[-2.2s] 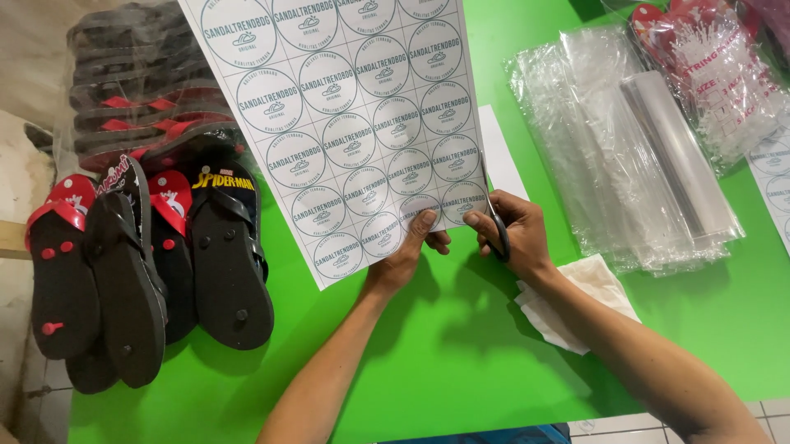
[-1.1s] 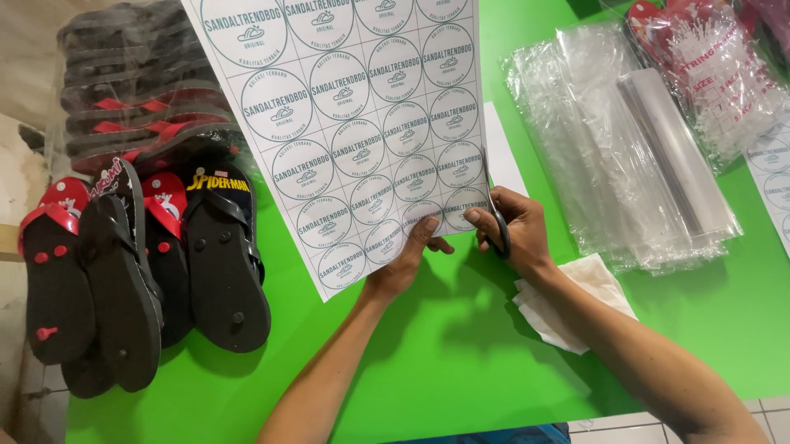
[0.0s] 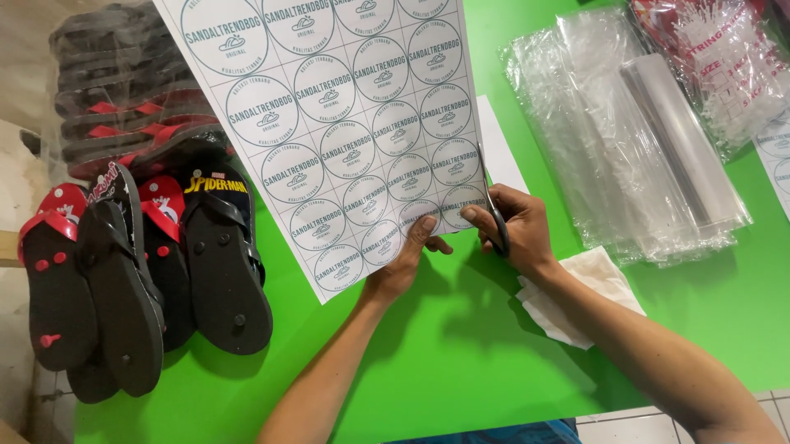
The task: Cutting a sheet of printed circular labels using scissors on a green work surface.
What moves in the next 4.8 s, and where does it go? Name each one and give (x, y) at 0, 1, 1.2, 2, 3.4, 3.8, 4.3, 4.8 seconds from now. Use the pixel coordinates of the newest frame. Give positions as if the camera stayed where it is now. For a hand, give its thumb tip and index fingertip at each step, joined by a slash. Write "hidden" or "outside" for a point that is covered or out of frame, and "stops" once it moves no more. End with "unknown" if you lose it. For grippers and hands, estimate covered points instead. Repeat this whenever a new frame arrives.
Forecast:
sheet of printed circular labels: (358, 128) (365, 130) (365, 129) (377, 131) (392, 133) (393, 134) (390, 133) (403, 139)
black-handled scissors: (490, 203) (494, 202) (494, 201) (498, 200) (507, 195) (508, 195) (504, 193) (510, 190)
left hand: (439, 212)/(448, 218) (438, 214)/(449, 214) (440, 211)/(449, 213) (440, 213)/(451, 213) (448, 221)/(460, 218) (446, 218)/(462, 221) (444, 218)/(459, 223) (448, 230)/(461, 233)
right hand: (468, 210)/(476, 209) (467, 208)/(477, 208) (466, 208)/(478, 208) (471, 206)/(476, 203) (480, 196)/(487, 195) (482, 197)/(488, 195) (476, 196)/(484, 198) (481, 193)/(489, 193)

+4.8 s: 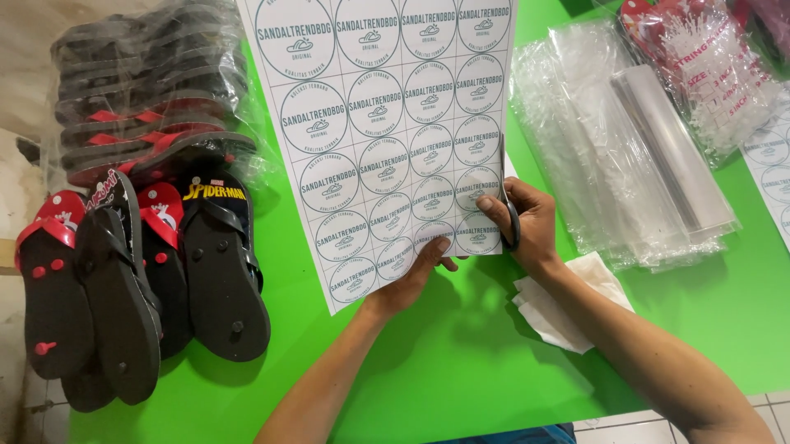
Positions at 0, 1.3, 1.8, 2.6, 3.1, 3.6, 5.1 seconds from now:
sheet of printed circular labels: (401, 147) (407, 147) (407, 147) (416, 151) (414, 149) (425, 151) (428, 148)
black-handled scissors: (506, 197) (511, 195) (510, 195) (516, 192) (515, 191) (520, 189) (524, 186)
left hand: (446, 236)/(459, 239) (450, 239)/(460, 246) (448, 238)/(460, 245) (448, 246)/(455, 253) (450, 246)/(457, 253) (449, 250)/(454, 252) (467, 247)/(469, 250)
right hand: (478, 200)/(486, 200) (482, 195)/(488, 199) (481, 196)/(487, 199) (484, 191)/(490, 193) (482, 193)/(490, 196) (485, 187)/(492, 193) (489, 182)/(497, 186)

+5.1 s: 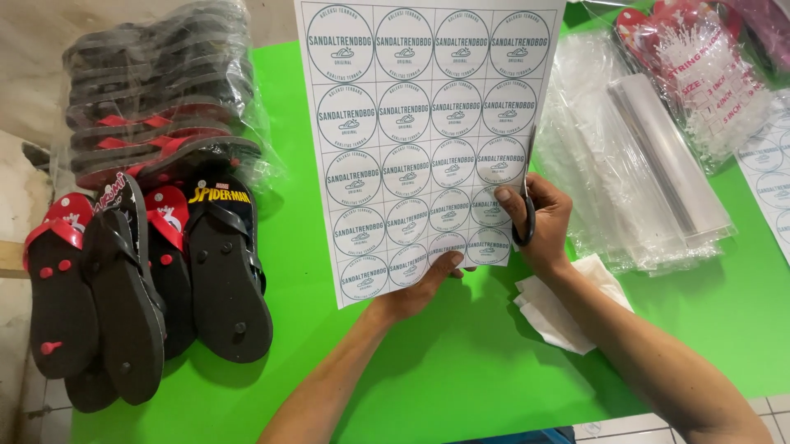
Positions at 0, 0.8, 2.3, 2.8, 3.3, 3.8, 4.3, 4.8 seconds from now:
sheet of printed circular labels: (431, 153) (432, 155) (438, 157) (438, 156) (445, 158) stops
black-handled scissors: (526, 190) (526, 189) (530, 186) (530, 185) (532, 184) (532, 184) (537, 181) (538, 179)
right hand: (491, 187)/(499, 190) (490, 183)/(497, 191) (496, 183)/(501, 190) (495, 181)/(499, 187) (498, 180)/(504, 184) (500, 179)/(503, 185) (504, 178)/(508, 187) (508, 177)/(510, 185)

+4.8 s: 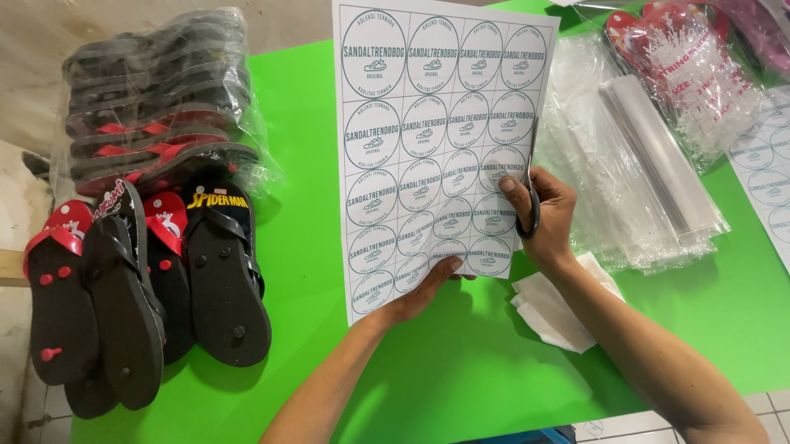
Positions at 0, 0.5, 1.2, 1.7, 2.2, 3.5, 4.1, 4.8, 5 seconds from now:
sheet of printed circular labels: (443, 164) (448, 166) (445, 167) (450, 167) (445, 167) (423, 169) stops
black-handled scissors: (531, 180) (534, 178) (535, 178) (537, 176) (535, 174) (509, 162) (512, 157) (519, 152) (519, 153)
left hand: (461, 256)/(463, 256) (472, 262)/(464, 244) (475, 264)/(463, 245) (476, 266)/(463, 245) (472, 269)/(459, 240) (451, 260)/(458, 269) (443, 254)/(453, 267) (452, 252)/(462, 266) (451, 252)/(465, 267)
right hand: (501, 179)/(504, 186) (504, 176)/(507, 185) (505, 175)/(504, 182) (509, 174)/(509, 185) (503, 172)/(508, 186) (479, 159)/(485, 174) (483, 156)/(489, 169) (491, 152)/(494, 164) (486, 149)/(491, 163)

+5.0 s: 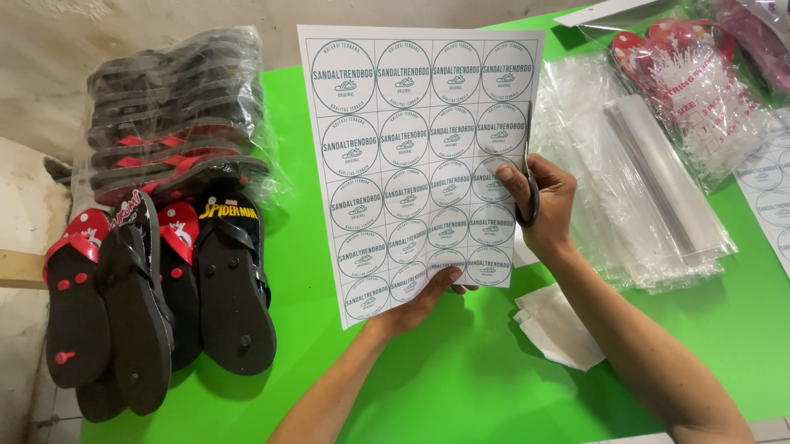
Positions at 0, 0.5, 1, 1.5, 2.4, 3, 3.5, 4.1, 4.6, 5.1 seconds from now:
sheet of printed circular labels: (430, 176) (434, 179) (434, 178) (439, 181) (447, 184) (445, 185) (450, 187) stops
black-handled scissors: (527, 168) (534, 164) (534, 163) (543, 160) (550, 156) (548, 155) (557, 151) (557, 151) (565, 146) (564, 145)
left hand: (459, 264)/(472, 279) (462, 273)/(468, 278) (460, 276)/(464, 278) (461, 266)/(469, 278) (462, 269)/(470, 277) (463, 269)/(469, 276) (464, 278)/(466, 278) stops
right hand: (494, 164)/(499, 177) (503, 162)/(504, 170) (503, 164)/(505, 171) (514, 159)/(516, 167) (518, 153)/(520, 166) (514, 150)/(520, 164) (528, 147)/(530, 161) (524, 148)/(529, 161) (537, 143)/(540, 162) (531, 143)/(536, 160)

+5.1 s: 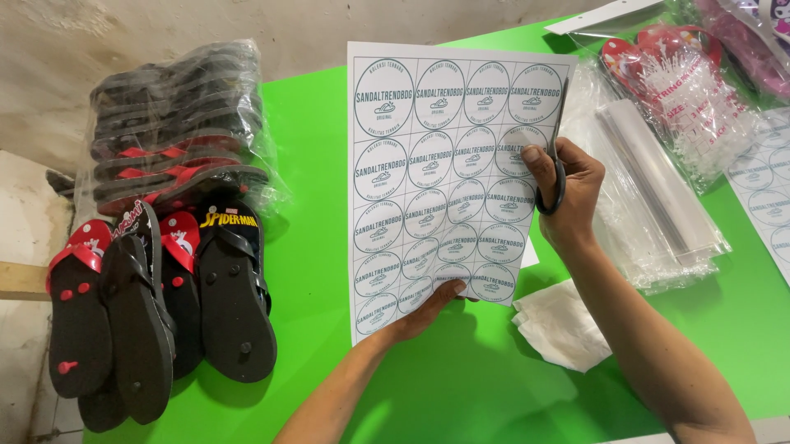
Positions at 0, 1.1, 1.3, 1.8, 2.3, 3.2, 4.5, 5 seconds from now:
sheet of printed circular labels: (449, 196) (452, 198) (456, 199) (456, 200) (448, 194) (301, 168) (304, 227) (261, 233)
black-handled scissors: (555, 149) (563, 146) (570, 144) (570, 145) (568, 143) (492, 262) (536, 264) (451, 328)
left hand: (461, 283)/(463, 271) (458, 280)/(461, 267) (460, 272)/(466, 267) (460, 265)/(468, 261) (460, 285)/(460, 263) (253, 256)/(263, 249) (350, 273)/(399, 276) (343, 284)/(377, 272)
right hand: (523, 147)/(529, 164) (531, 143)/(536, 161) (535, 139)/(539, 159) (535, 141)/(539, 161) (538, 144)/(540, 160) (463, 264)/(465, 257) (494, 271)/(506, 240) (435, 348)/(432, 340)

